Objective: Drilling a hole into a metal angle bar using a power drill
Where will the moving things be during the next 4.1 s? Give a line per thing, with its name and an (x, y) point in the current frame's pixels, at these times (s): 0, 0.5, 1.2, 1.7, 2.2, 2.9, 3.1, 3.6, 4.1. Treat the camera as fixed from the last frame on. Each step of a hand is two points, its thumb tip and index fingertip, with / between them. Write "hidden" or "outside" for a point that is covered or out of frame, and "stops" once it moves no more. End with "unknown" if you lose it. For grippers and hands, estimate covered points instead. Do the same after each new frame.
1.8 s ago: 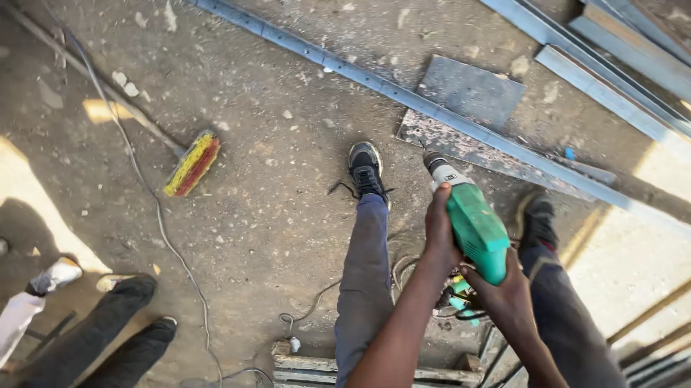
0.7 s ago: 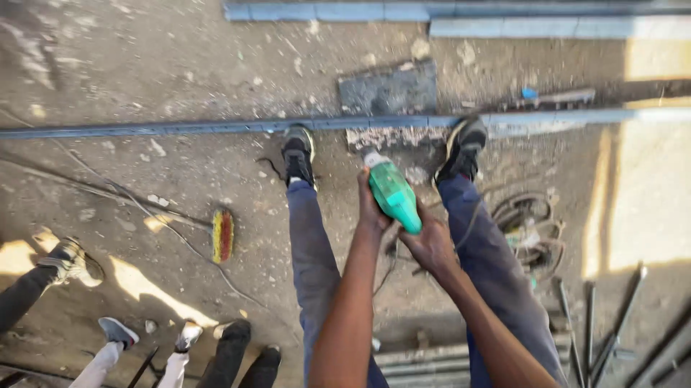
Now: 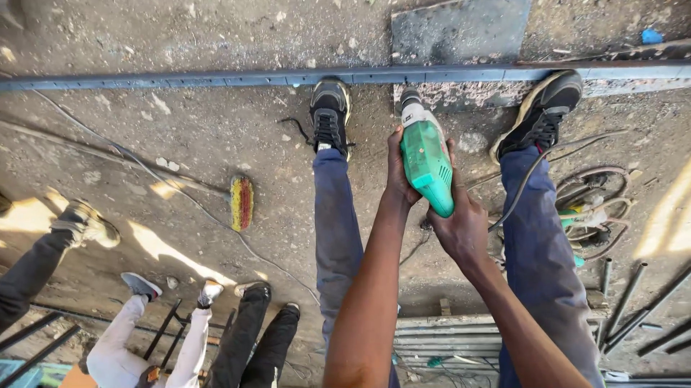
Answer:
green power drill: (424, 157) (421, 155) (410, 156) (420, 148) (403, 149) (407, 141) (407, 138) (412, 137) (414, 141)
left hand: (405, 128)/(438, 133) (399, 126)/(422, 130) (381, 163)/(385, 160) (391, 159)/(398, 151) (368, 159)/(375, 151) (373, 154)/(381, 144) (375, 151)/(381, 141) (383, 148)/(392, 139) (384, 153)/(391, 142)
right hand: (436, 207)/(454, 168) (433, 209)/(450, 165) (431, 212)/(431, 166) (441, 206)/(445, 166) (422, 201)/(427, 163) (422, 199)/(428, 163) (419, 201)/(428, 161) (424, 202)/(436, 160) (425, 205)/(436, 164)

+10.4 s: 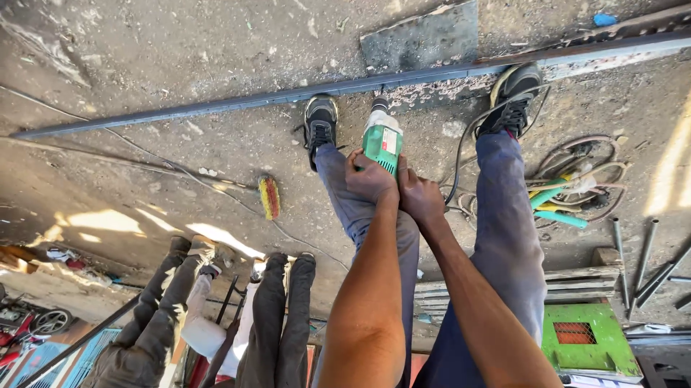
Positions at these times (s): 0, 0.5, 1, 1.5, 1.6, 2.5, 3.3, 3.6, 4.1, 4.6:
green power drill: (382, 142) (383, 147) (431, 146) (426, 141) (426, 139) (437, 139) (422, 140) (425, 143) (433, 140) (426, 139)
left hand: (357, 159)/(362, 149) (356, 150)/(364, 144) (411, 146)/(417, 145) (405, 139)/(412, 136) (404, 138)/(410, 135) (423, 138)/(433, 130) (405, 147)/(411, 142) (419, 147)/(426, 141) (434, 149)/(442, 149) (419, 142)/(426, 143)
right hand: (402, 186)/(402, 155) (395, 193)/(403, 155) (432, 199)/(447, 159) (430, 193)/(445, 154) (429, 194)/(445, 153) (433, 190)/(453, 152) (429, 191)/(435, 156) (437, 194)/(440, 155) (453, 196)/(451, 154) (443, 189)/(443, 148)

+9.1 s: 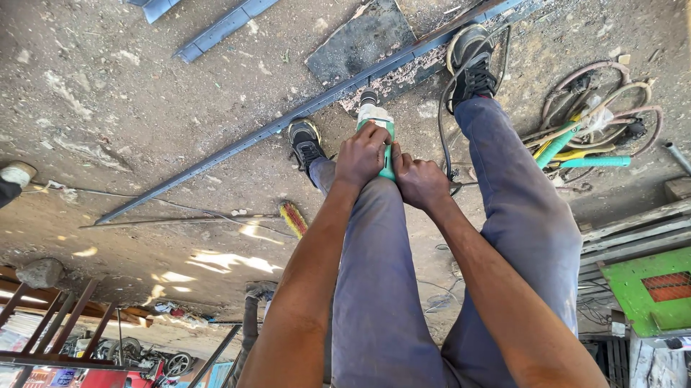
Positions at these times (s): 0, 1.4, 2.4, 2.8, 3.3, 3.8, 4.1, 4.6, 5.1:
green power drill: (377, 135) (377, 135) (382, 152) (389, 173) (394, 150) (391, 149) (391, 148) (388, 149) (383, 151)
left hand: (381, 142)/(386, 146) (376, 141)/(383, 143) (391, 136)/(367, 136) (404, 161)/(377, 164) (408, 140)/(376, 141) (400, 139)/(369, 139) (399, 136)/(367, 135) (395, 139)/(365, 140) (390, 139)/(363, 140)
right hand: (404, 175)/(396, 141) (403, 172)/(395, 138) (409, 182)/(402, 150) (413, 208)/(409, 175) (410, 191)/(413, 153) (407, 190)/(411, 153) (408, 189)/(412, 151) (408, 191)/(409, 152) (401, 188)/(401, 152)

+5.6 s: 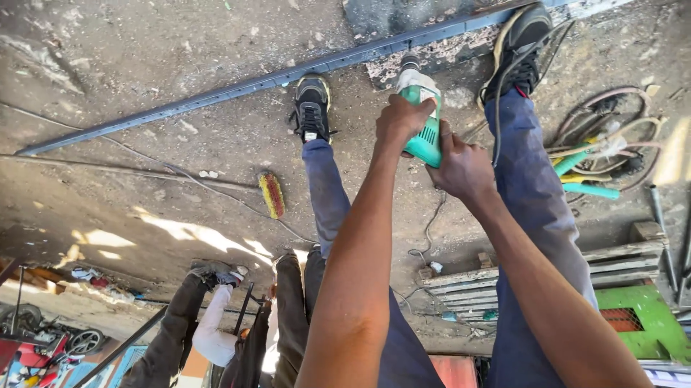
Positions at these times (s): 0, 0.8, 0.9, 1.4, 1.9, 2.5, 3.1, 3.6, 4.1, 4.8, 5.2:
green power drill: (419, 116) (426, 113) (427, 113) (427, 112) (463, 137) (470, 111) (468, 106) (472, 105) (475, 106) (475, 105) (474, 100)
left hand: (435, 99)/(398, 103) (444, 97)/(406, 99) (443, 98)/(406, 100) (450, 99)/(409, 101) (514, 122)/(446, 123) (490, 92)/(441, 91) (485, 86)/(442, 92) (490, 86)/(446, 92) (489, 86)/(446, 93) (486, 86)/(447, 93) (474, 101)/(444, 104)
right hand: (428, 164)/(445, 121) (434, 161)/(451, 119) (432, 161)/(450, 118) (435, 162)/(449, 118) (462, 184)/(477, 137) (481, 164)/(495, 116) (483, 160)/(494, 113) (486, 159)/(498, 110) (489, 159)/(499, 109) (492, 159)/(502, 109) (486, 155)/(497, 103)

